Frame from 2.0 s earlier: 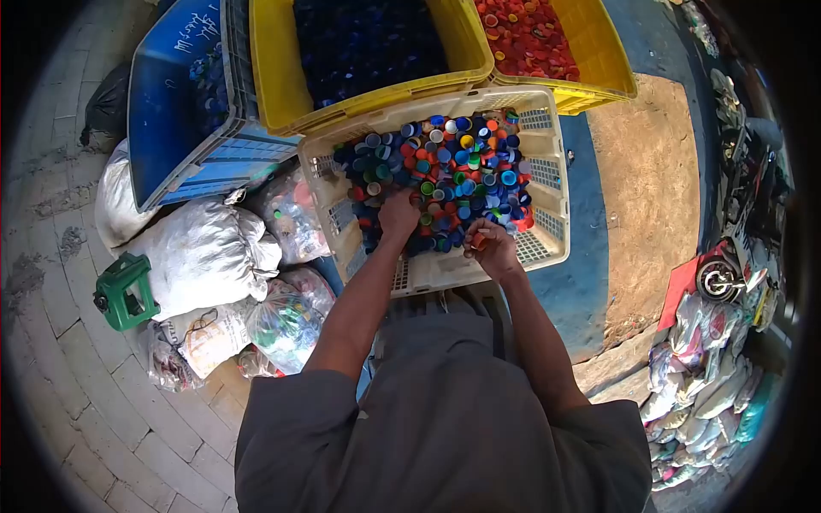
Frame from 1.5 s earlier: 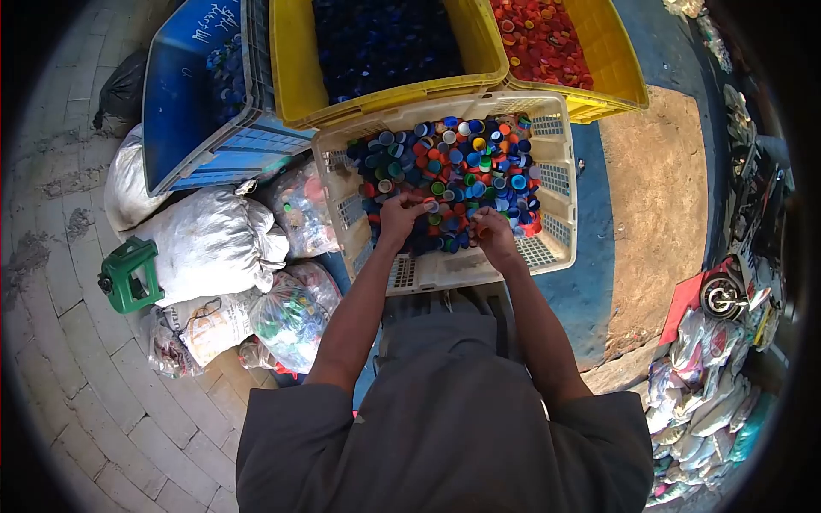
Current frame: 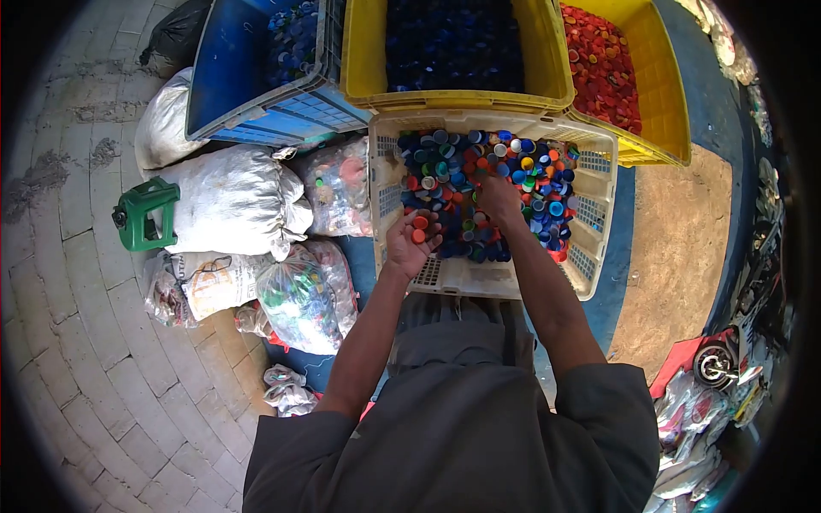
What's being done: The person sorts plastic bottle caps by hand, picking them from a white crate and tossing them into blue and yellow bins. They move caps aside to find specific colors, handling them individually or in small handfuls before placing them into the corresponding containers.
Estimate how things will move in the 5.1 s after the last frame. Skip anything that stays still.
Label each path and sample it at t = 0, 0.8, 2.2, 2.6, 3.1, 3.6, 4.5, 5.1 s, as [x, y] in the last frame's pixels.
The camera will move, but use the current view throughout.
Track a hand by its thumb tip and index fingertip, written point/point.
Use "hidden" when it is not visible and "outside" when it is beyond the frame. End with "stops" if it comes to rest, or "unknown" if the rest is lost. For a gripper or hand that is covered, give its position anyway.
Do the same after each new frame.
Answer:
handful of red and orange bottle caps: [419, 228] [459, 218] [463, 212] [542, 162] hidden hidden hidden hidden
handful of red and orange bottle caps: hidden [492, 209] [508, 209] [572, 184] hidden hidden hidden hidden
left hand: [411, 214]/[425, 213] [456, 196]/[470, 200] [450, 192]/[466, 192] [521, 122]/[550, 141] [465, 132]/[505, 147] [432, 223]/[442, 228] [417, 231]/[425, 233] [433, 213]/[435, 214]
right hand: [479, 189]/[479, 181] [493, 202]/[486, 201] [527, 216]/[509, 192] [585, 201]/[574, 172] [598, 211]/[596, 193] [505, 207]/[513, 203] [478, 177]/[486, 164] [500, 183]/[506, 176]

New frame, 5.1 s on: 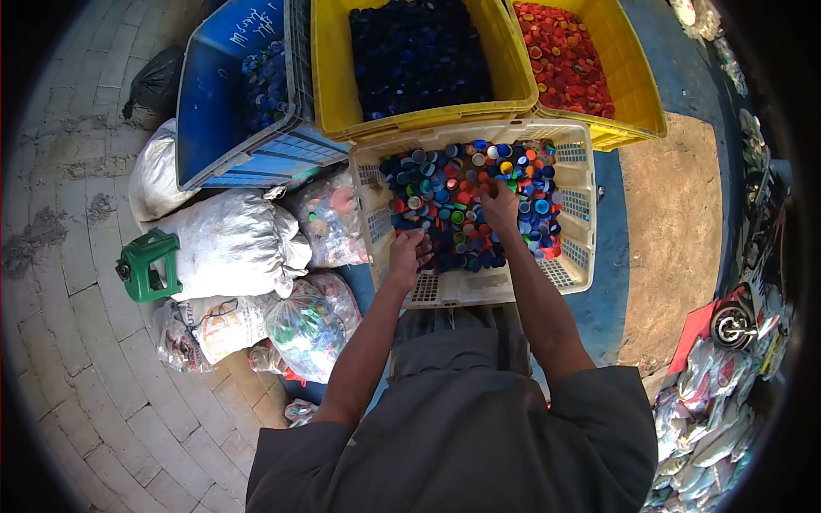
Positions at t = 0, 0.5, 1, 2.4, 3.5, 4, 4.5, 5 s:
handful of red bottle caps: [488, 190] [506, 264] [509, 260] hidden [500, 258] stops
left hand: [421, 231]/[423, 231] [459, 181]/[445, 168] [455, 170]/[446, 164] [426, 218]/[423, 222] [452, 186]/[447, 183] [454, 188]/[446, 182] [455, 193]/[460, 175] [443, 195]/[456, 194]
right hand: [482, 191]/[487, 183] [506, 251]/[506, 250] [507, 246]/[508, 246] [473, 180]/[476, 172] [502, 250]/[496, 246] [499, 250]/[495, 245] [497, 252]/[495, 247] [495, 243]/[491, 238]

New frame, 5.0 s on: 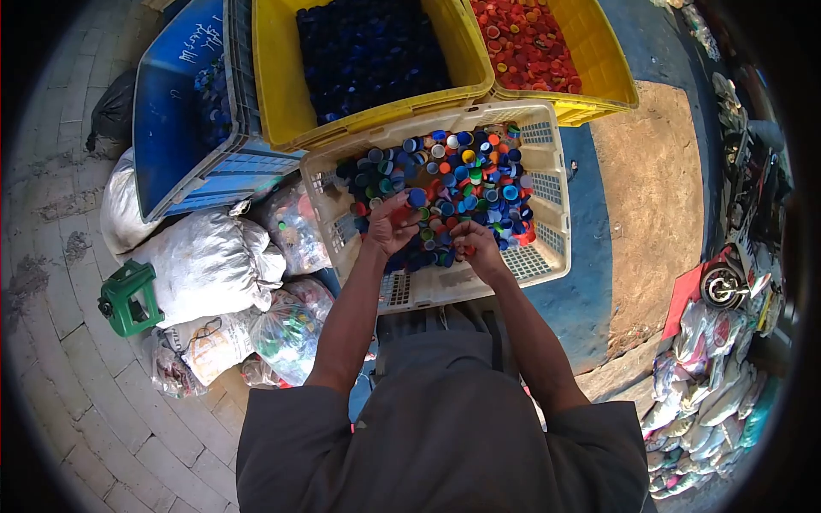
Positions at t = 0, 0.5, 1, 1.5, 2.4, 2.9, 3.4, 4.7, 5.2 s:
handful of red bottle caps: [466, 249] [452, 230] hidden hidden [484, 249] [484, 223] [493, 219] hidden hidden
handful of red bottle caps: [402, 215] [390, 263] [362, 247] [373, 248] [405, 222] [427, 204] [447, 204] hidden hidden
left hand: [401, 196]/[415, 192] [408, 248]/[417, 240] [353, 230]/[368, 228] [365, 233]/[378, 231] [433, 186]/[427, 180] [428, 195]/[440, 181] [436, 185]/[452, 182] [414, 231]/[428, 235] [424, 223]/[429, 225]
right hand: [461, 239]/[457, 234] [449, 222]/[449, 219] [438, 203]/[435, 196] [430, 191]/[429, 188] [496, 238]/[480, 232] [507, 216]/[483, 197] [512, 210]/[496, 197] [508, 219]/[513, 204] [510, 216]/[518, 208]

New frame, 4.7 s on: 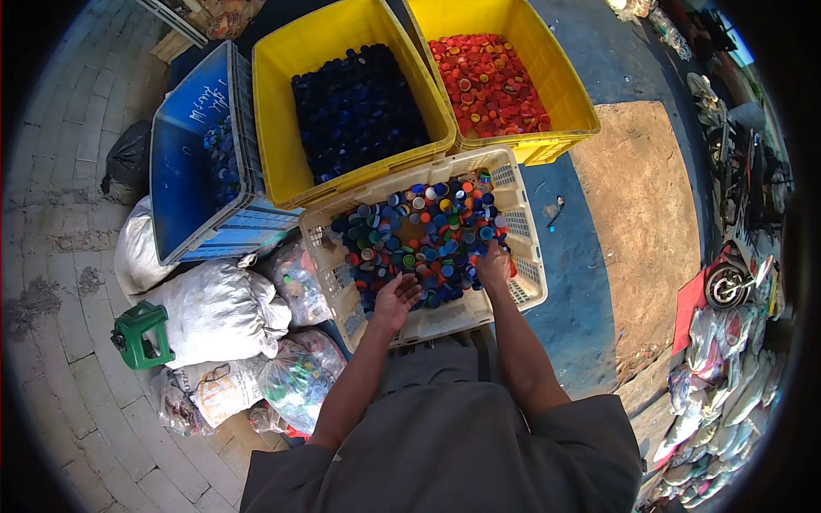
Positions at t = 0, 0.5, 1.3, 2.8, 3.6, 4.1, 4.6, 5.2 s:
handful of dark blue bottle caps: hidden [495, 252] [501, 316] hidden [491, 281] [477, 300] [438, 278] [417, 250]
handful of dark blue bottle caps: hidden hidden hidden [383, 278] [402, 282] [415, 280] [392, 281] [378, 248]
left hand: [398, 274]/[411, 277] [406, 266]/[411, 268] [487, 256]/[485, 241] [375, 263]/[383, 267] [412, 290]/[404, 278] [420, 288]/[413, 271] [378, 276]/[391, 261] [347, 237]/[373, 229]
right hand: [485, 257]/[489, 243] [485, 254]/[493, 246] [510, 306]/[505, 305] [494, 264]/[486, 254] [491, 270]/[482, 259] [481, 294]/[468, 284] [450, 270]/[432, 255] [423, 240]/[419, 232]

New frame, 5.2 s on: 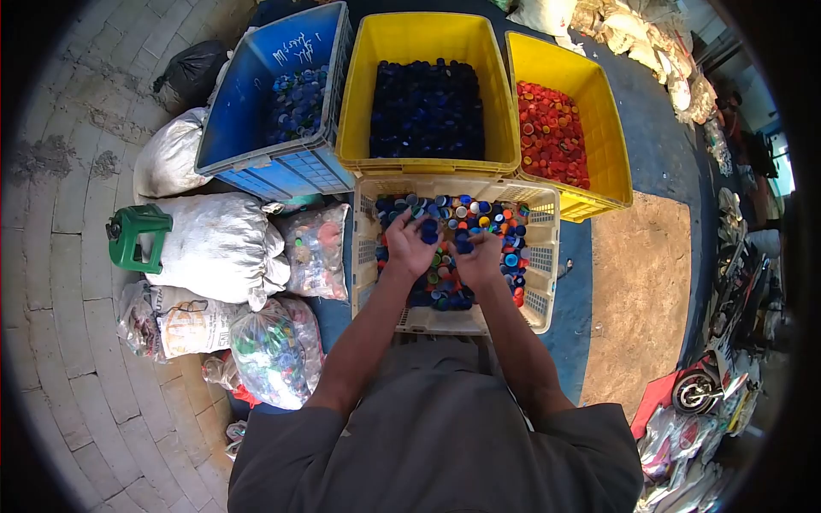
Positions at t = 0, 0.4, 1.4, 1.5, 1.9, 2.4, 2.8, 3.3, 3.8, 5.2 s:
left hand: [406, 210]/[429, 213] [395, 203]/[397, 208] [410, 222]/[400, 225] [401, 226]/[381, 222] [415, 220]/[393, 232] [412, 238]/[393, 238] [417, 256]/[388, 276] [425, 241]/[439, 245] [408, 243]/[411, 250] [440, 228]/[430, 225]
right hand: [472, 237]/[470, 229] [510, 216]/[506, 217] [493, 228]/[491, 227] [505, 237]/[518, 233] [481, 221]/[503, 227] [495, 253]/[513, 245] [475, 265]/[501, 268] [478, 251]/[465, 249] [489, 249]/[493, 244] [484, 269]/[485, 264]

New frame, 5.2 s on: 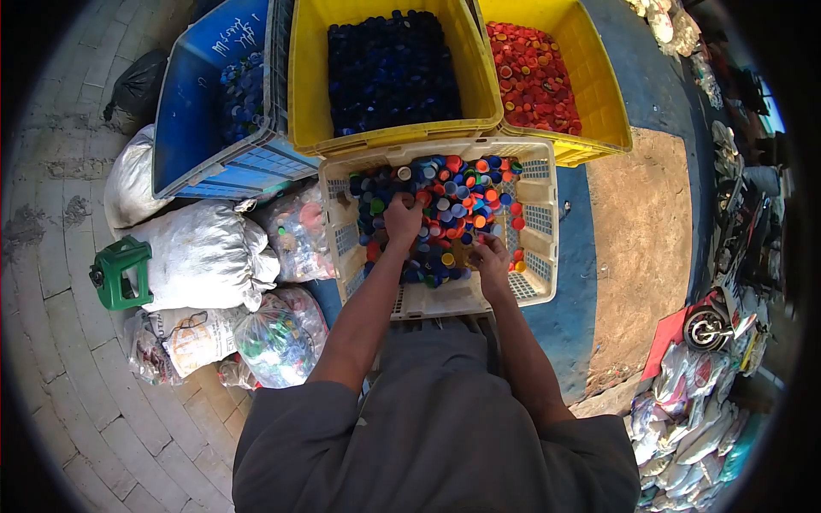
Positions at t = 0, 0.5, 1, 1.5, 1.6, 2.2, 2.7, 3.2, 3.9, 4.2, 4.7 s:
red bottle cap: hidden hidden hidden [428, 204] [427, 202] [418, 211] [422, 229] [422, 223] [512, 178] hidden hidden
red bottle cap: hidden hidden hidden hidden hidden hidden [451, 240] [455, 235] [535, 201] hidden hidden
left hand: [421, 201]/[410, 198] [416, 198]/[403, 196] [431, 194]/[415, 192] [434, 211]/[419, 195] [435, 211]/[420, 196] [416, 218]/[419, 196] [417, 214]/[419, 203] [417, 210]/[424, 198] [510, 155]/[516, 160] [530, 67]/[537, 78] [377, 246]/[390, 249]
right hand: [476, 242]/[478, 234] [472, 247]/[474, 240] [467, 248]/[468, 240] [463, 245]/[465, 239] [465, 246]/[467, 239] [459, 236]/[455, 222] [448, 224]/[443, 216] [473, 218]/[452, 215] [548, 197]/[541, 193] [608, 136]/[601, 122] [464, 252]/[466, 243]

